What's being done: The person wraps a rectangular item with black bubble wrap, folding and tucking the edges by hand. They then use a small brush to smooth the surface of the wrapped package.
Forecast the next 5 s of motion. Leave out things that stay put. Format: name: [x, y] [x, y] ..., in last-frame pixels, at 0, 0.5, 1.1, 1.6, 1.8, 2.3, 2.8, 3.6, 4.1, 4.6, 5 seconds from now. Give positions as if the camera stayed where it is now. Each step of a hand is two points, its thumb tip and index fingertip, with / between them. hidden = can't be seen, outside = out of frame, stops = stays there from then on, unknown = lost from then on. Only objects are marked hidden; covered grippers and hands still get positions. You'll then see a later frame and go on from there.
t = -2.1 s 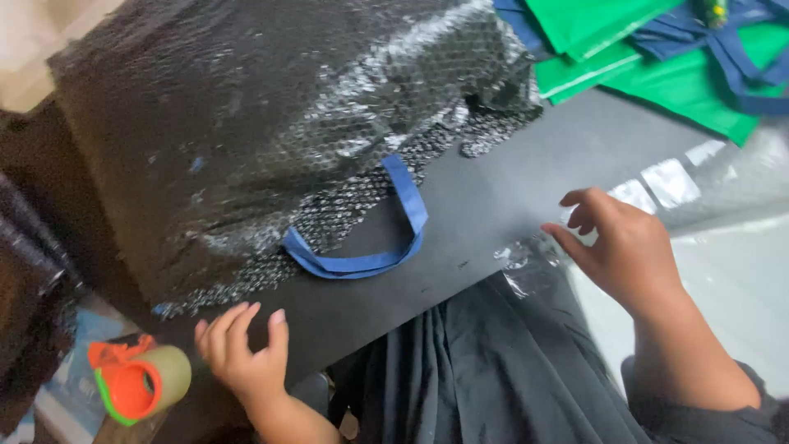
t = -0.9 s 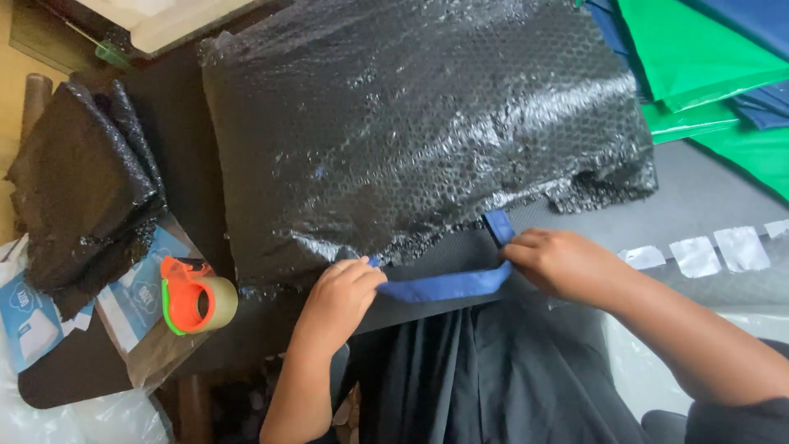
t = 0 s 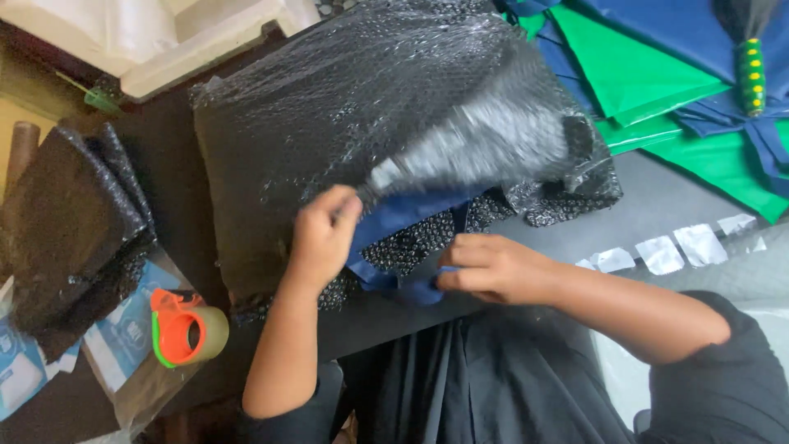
black bubble-wrapped package: [394, 142] [381, 134] [394, 147] [390, 150] [390, 154] [393, 166] [391, 173] [386, 152] [391, 143] stops
left hand: [356, 200]/[364, 201] [360, 214]/[375, 179] [389, 245]/[407, 225] [407, 255]/[404, 229] [414, 275]/[392, 228] [392, 229]/[393, 236] [407, 229]/[387, 219] [391, 216]/[383, 213] [434, 261]/[431, 240] [405, 226]/[408, 201] [413, 226]/[407, 206]
right hand: [456, 287]/[435, 284] [404, 175]/[398, 168] [505, 211]/[490, 213] [464, 205]/[470, 210] [458, 208]/[460, 198] [448, 261]/[441, 194] [434, 168]/[442, 186] [420, 208]/[410, 201] [424, 203]/[397, 199] [442, 215]/[414, 197] unknown

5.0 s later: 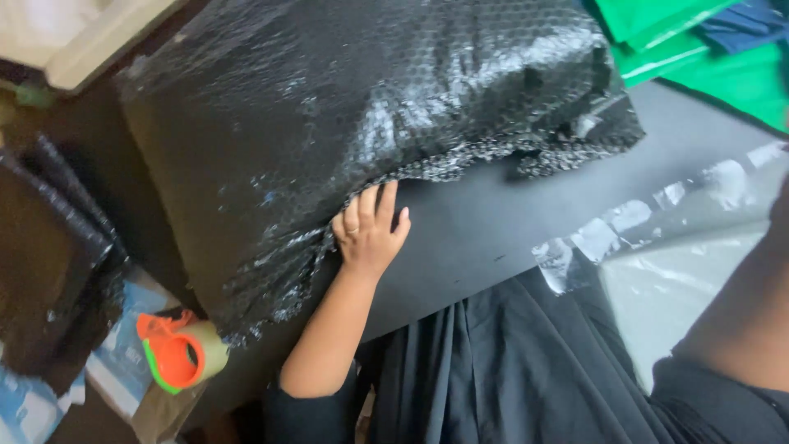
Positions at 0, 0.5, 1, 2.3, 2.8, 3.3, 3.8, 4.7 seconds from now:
black bubble-wrapped package: [364, 111] [353, 109] [353, 119] [352, 118] [359, 119] [348, 117] [346, 125] [371, 137]
clear tape strip: hidden outside [755, 197] [384, 178] [377, 170] [372, 154] [377, 156] hidden
left hand: [401, 206]/[391, 185] [412, 210]/[390, 184] [410, 215]/[391, 181] [390, 212]/[386, 207] [390, 208]/[389, 189] [393, 207]/[382, 183] [392, 208]/[381, 183] [231, 305]/[209, 300]

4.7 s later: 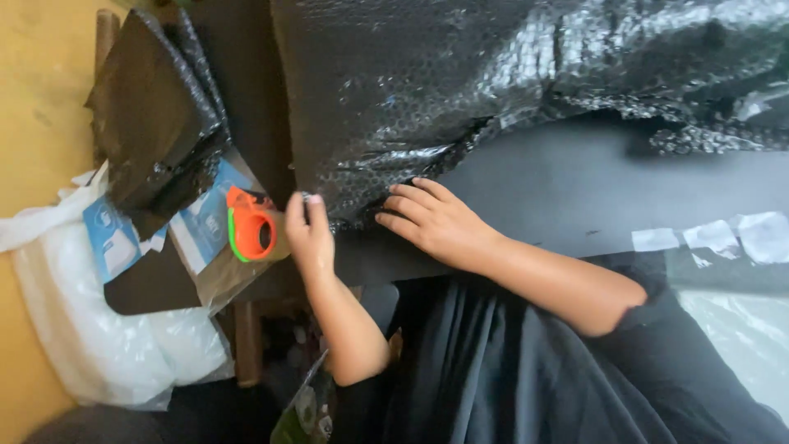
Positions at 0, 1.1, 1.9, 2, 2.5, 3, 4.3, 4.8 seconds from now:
black bubble-wrapped package: [505, 68] [472, 76] [461, 77] [459, 75] [464, 68] [457, 86] [476, 75] [467, 50]
left hand: [315, 198]/[296, 189] [400, 243]/[369, 223] [385, 202]/[375, 207] [386, 206]/[362, 206] [362, 185]/[352, 179] stops
right hand: [396, 226]/[383, 213] [431, 226]/[410, 208] [362, 174]/[376, 180] [361, 168]/[375, 171] [375, 188]/[387, 181] [463, 160]/[463, 154] unknown

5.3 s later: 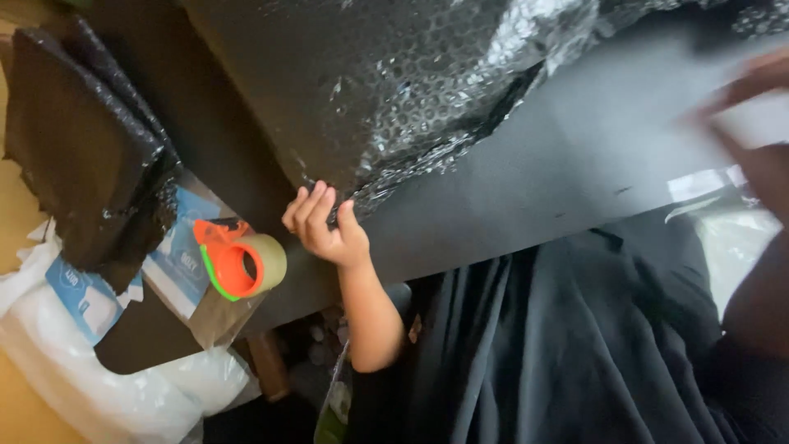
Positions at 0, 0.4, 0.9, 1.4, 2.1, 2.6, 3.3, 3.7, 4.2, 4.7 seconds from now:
black bubble-wrapped package: [413, 62] [406, 80] [399, 83] [408, 72] [435, 52] [467, 37] [448, 33] [438, 28] [432, 2] [435, 2]
clear tape strip: [646, 155] [356, 197] [323, 187] [324, 165] hidden hidden hidden hidden hidden hidden
clear tape strip: hidden hidden hidden hidden hidden hidden [718, 131] [711, 132] [616, 110] hidden
left hand: [348, 203]/[332, 193] [344, 206]/[330, 194] [358, 207]/[328, 195] [363, 198]/[328, 196] [295, 192]/[247, 199] [370, 171]/[366, 167] [481, 197]/[480, 188] [633, 131]/[650, 119] [602, 156]/[589, 174] [652, 102]/[647, 115]
right hand: [622, 169]/[658, 149] [372, 187]/[395, 209] [333, 154]/[324, 166] [352, 199]/[312, 139] [658, 150]/[646, 79] outside [704, 146]/[743, 118] [708, 152]/[725, 128] [642, 174]/[632, 96] [604, 146]/[621, 104]

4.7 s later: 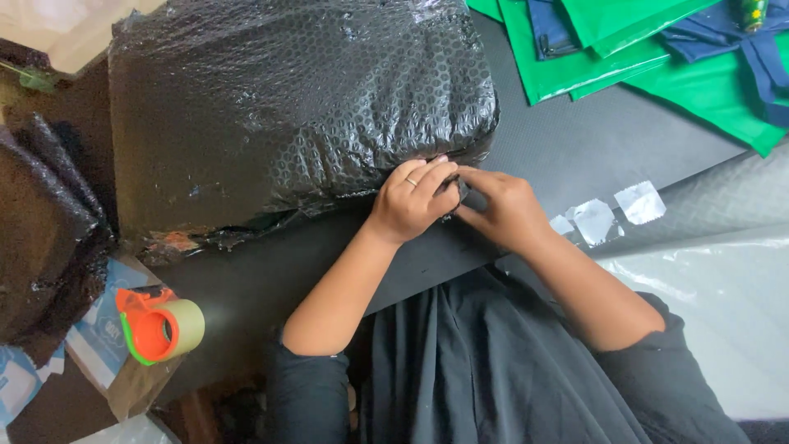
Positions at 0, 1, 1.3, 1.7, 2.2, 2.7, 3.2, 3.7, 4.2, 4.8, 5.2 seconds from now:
black bubble-wrapped package: [302, 111] [307, 116] [306, 109] [309, 117] [319, 115] [308, 107] [300, 106] [299, 111] [293, 116] [297, 119] [294, 129]
left hand: [454, 178]/[455, 186] [439, 166]/[446, 174] [444, 171]/[453, 174] [456, 169]/[450, 164] [487, 214]/[479, 183] [496, 200]/[467, 158] [510, 190]/[463, 151] [511, 195]/[459, 156] [512, 197]/[462, 157] [514, 196]/[468, 151] [513, 194]/[469, 149]
right hand: [452, 207]/[455, 177] [471, 159]/[466, 160] [475, 159]/[471, 161] [469, 171]/[473, 164] [467, 155]/[490, 145] [482, 149]/[498, 120] [523, 151]/[524, 118] [678, 224]/[669, 218] [642, 228]/[629, 230] [529, 266]/[528, 263] [521, 270]/[531, 268]

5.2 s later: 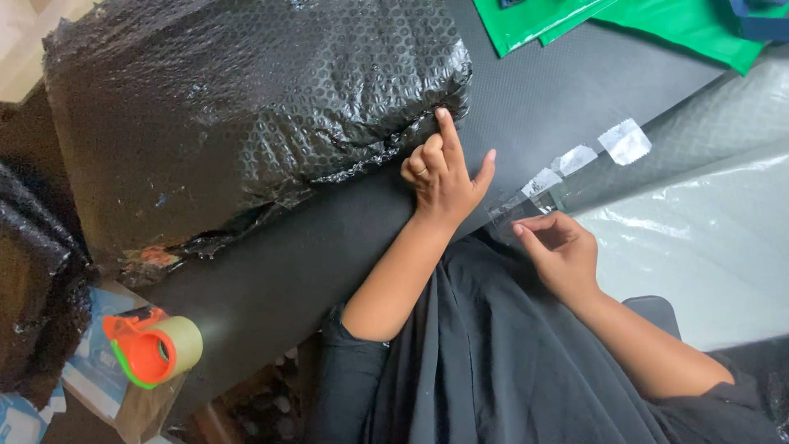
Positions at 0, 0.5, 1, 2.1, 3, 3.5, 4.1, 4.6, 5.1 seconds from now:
black bubble-wrapped package: [253, 117] [255, 114] [244, 111] [252, 109] [248, 102] [254, 111] [246, 111] [254, 113] [240, 111]
clear tape strip: [508, 218] [475, 239] [399, 141] [396, 127] [398, 117] hidden hidden hidden hidden
left hand: [494, 152]/[441, 111] [495, 149]/[444, 113] [487, 146]/[455, 127] [487, 149]/[459, 149] [490, 149]/[444, 114] [490, 158]/[459, 147] [479, 165]/[456, 159] [443, 178]/[405, 138] [390, 215]/[347, 184]
right hand: [513, 230]/[523, 226] [496, 244]/[511, 238] [451, 130]/[426, 145] [405, 95]/[383, 96] [413, 119]/[387, 30] [401, 142]/[392, 48] [393, 124]/[392, 47] [436, 134]/[414, 74] [407, 156]/[426, 66]

